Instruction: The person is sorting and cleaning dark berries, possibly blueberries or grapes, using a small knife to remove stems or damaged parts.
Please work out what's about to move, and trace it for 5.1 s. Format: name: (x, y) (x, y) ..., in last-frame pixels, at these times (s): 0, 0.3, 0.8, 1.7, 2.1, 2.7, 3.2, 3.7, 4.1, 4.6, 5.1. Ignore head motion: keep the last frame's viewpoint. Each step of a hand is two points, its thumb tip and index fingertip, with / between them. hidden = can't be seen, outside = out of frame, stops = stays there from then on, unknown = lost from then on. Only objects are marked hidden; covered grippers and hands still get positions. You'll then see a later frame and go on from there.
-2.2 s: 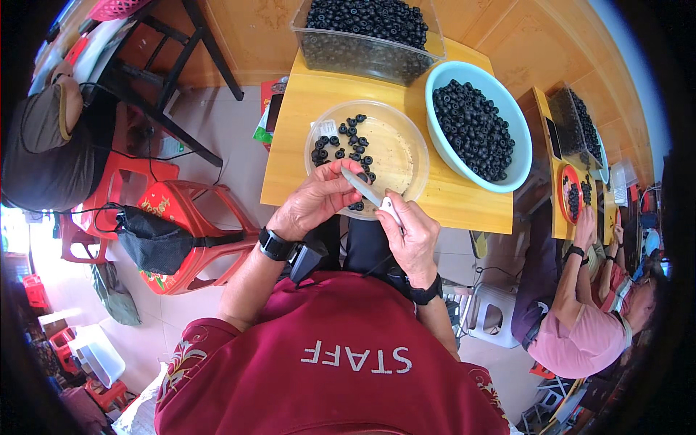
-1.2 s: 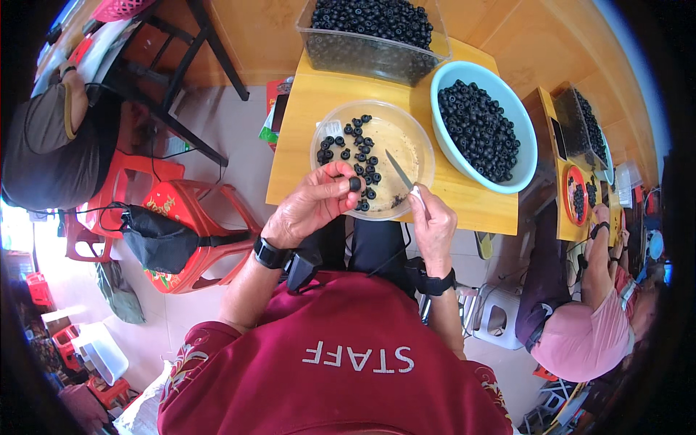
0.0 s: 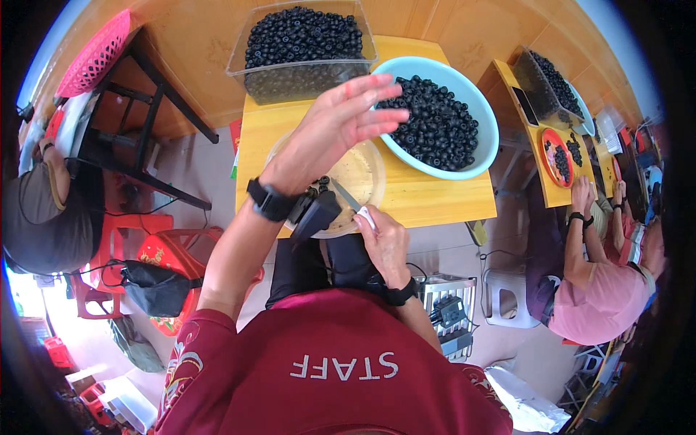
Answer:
small knife with white handle: (357, 207) (358, 204) (366, 204) (362, 203) (366, 199) (363, 199) (362, 201) (363, 203) (339, 213) (331, 217) (331, 216)
dark round berry: hidden hidden hidden hidden hidden hidden (318, 187) (305, 193) (309, 195) (314, 198) (312, 200)
left hand: (375, 87)/(390, 80) (361, 310)/(455, 290) outside (237, 405)/outside (323, 189)/(324, 182) (338, 202)/(337, 191) (322, 198)/(322, 188) (298, 192)/(310, 181) (301, 196)/(310, 185) (300, 201)/(308, 190) (299, 201)/(306, 192)
right hand: (359, 218)/(366, 211) (363, 218)/(370, 211) (369, 216)/(376, 205) (367, 214)/(373, 204) (370, 214)/(376, 204) (367, 212)/(372, 204) (364, 212)/(370, 205) (364, 217)/(372, 207) (342, 224)/(348, 208) (333, 229)/(340, 210) (333, 227)/(339, 209)

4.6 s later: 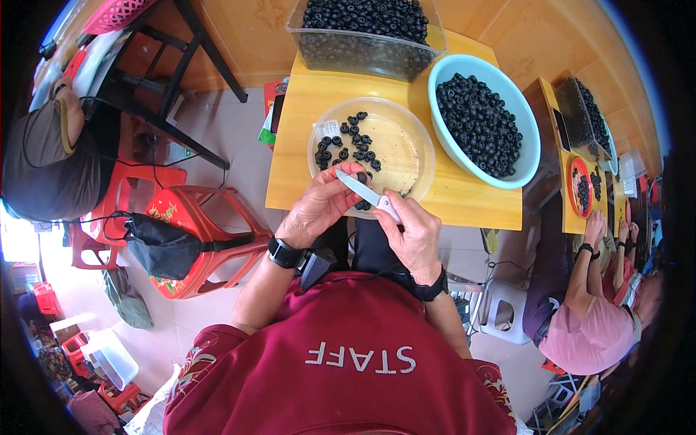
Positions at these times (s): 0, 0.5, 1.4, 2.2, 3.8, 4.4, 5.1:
small knife with white handle: (376, 200) (377, 199) (379, 196) (370, 198) (432, 188) (434, 193) (422, 193)
left hand: (347, 178)/(357, 168) (345, 178)/(354, 169) (337, 175)/(346, 165) (336, 178)/(343, 169) (473, 380)/(524, 386) outside outside
right hand: (375, 213)/(387, 194) (376, 211)/(387, 193) (382, 205)/(393, 190) (371, 212)/(381, 191) (436, 205)/(442, 196) (436, 213)/(439, 203) (426, 209)/(429, 197)

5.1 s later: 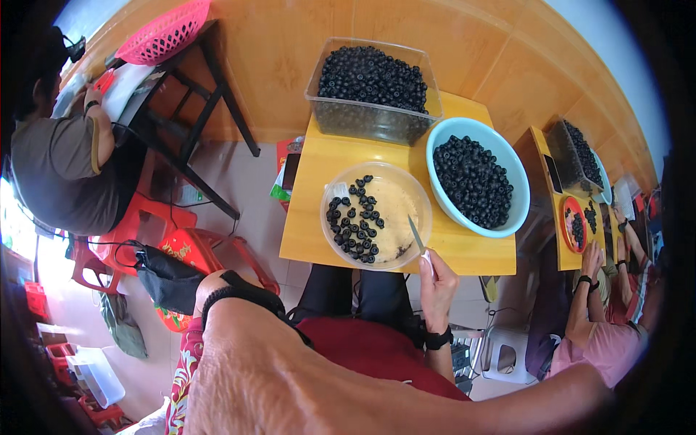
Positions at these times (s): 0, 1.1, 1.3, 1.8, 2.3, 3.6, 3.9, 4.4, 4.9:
small knife with white handle: (421, 247) (423, 246) (425, 247) (422, 244) (408, 241) (411, 234) (405, 239) (449, 251) (440, 248)
dark round berry: hidden hidden hidden hidden (371, 218) (366, 236) (367, 231) (441, 199) hidden
left hand: (455, 426)/(498, 416) (370, 217)/(376, 213) (379, 223)/(381, 218) (379, 226)/(380, 223) (363, 213)/(370, 209) (355, 234)/(362, 229) (358, 228)/(364, 222) (433, 195)/(435, 193) (359, 205)/(361, 198)
right hand: (425, 261)/(427, 250) (423, 260)/(429, 251) (424, 260)/(430, 251) (424, 258)/(428, 250) (408, 254)/(414, 244) (411, 245)/(417, 234) (405, 252)/(413, 241) (446, 265)/(451, 259) (440, 261)/(445, 254)

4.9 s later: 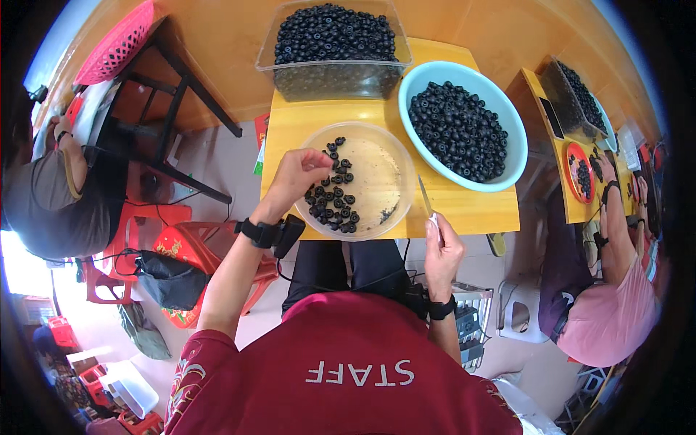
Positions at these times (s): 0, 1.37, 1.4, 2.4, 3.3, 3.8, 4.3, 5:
small knife with white handle: (428, 209) (403, 207) (402, 207) (366, 225) (390, 202) (361, 224) (357, 224) (394, 212)
dark round berry: hidden (349, 190) (348, 191) (346, 207) (331, 209) (340, 205) (337, 206) (350, 194)
left hand: (331, 172)/(334, 165) (348, 195)/(350, 186) (346, 196)/(349, 187) (335, 209)/(342, 198) (322, 208)/(328, 203) (326, 207)/(332, 198) (325, 210)/(328, 199) (342, 191)/(343, 186)
right hand: (430, 223)/(435, 215) (404, 222)/(410, 211) (402, 222)/(409, 211) (365, 237)/(374, 216) (393, 215)/(400, 202) (362, 238)/(369, 217) (360, 238)/(366, 217) (395, 224)/(403, 216)

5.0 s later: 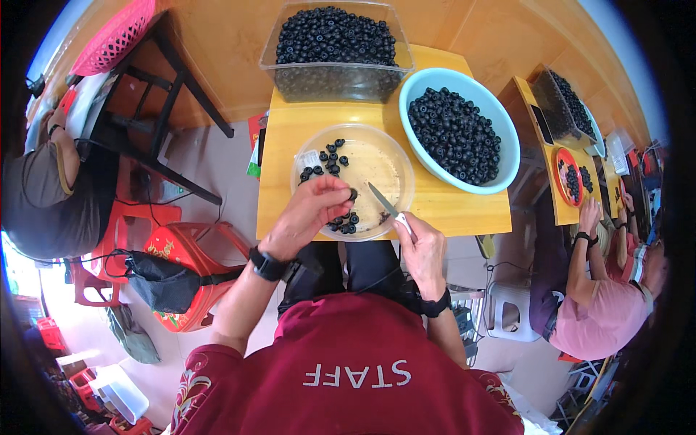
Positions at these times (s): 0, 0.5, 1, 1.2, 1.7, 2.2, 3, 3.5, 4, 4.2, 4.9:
small knife with white handle: (394, 212) (399, 213) (401, 209) (401, 211) (381, 214) (374, 217) (363, 221) (387, 207) (379, 213) (377, 216) (388, 212)
dark round berry: hidden hidden (351, 199) (348, 201) (349, 200) (349, 204) (345, 207) (338, 211) (322, 205) (333, 194) (373, 158)
left hand: (344, 190)/(345, 186) (392, 159)/(396, 151) (346, 203)/(349, 195) (347, 203)/(350, 195) (340, 201)/(343, 191) (336, 204)/(342, 196) (333, 210)/(337, 202) (329, 209)/(330, 204) (326, 211)/(320, 198) (318, 206)/(314, 199) (363, 155)/(372, 147)

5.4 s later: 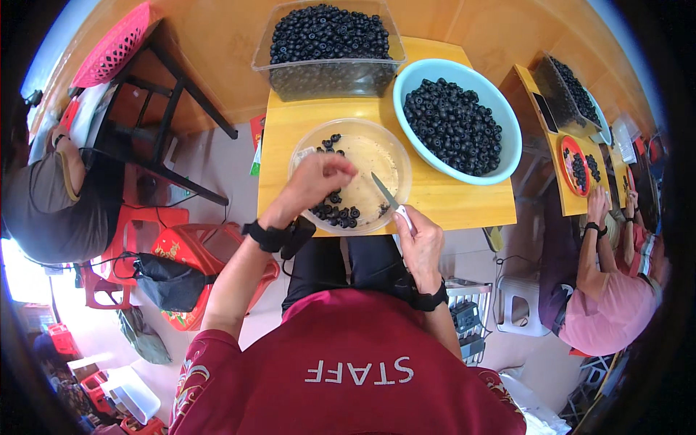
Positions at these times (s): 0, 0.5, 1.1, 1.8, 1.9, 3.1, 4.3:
small knife with white handle: (394, 204) (393, 206) (371, 211) (361, 216) (361, 216) (379, 208) (362, 220)
dark round berry: hidden (357, 209) (347, 199) (343, 200) (343, 200) (308, 199) (347, 201)
left hand: (349, 180)/(353, 175) (357, 215)/(359, 201) (338, 198)/(345, 189) (331, 201)/(337, 193) (331, 201)/(338, 193) (313, 203)/(309, 193) (335, 204)/(341, 194)
right hand: (396, 217)/(402, 209) (394, 217)/(401, 209) (372, 223)/(379, 209) (364, 228)/(370, 209) (364, 228)/(371, 208) (381, 219)/(388, 210) (362, 231)/(372, 216)

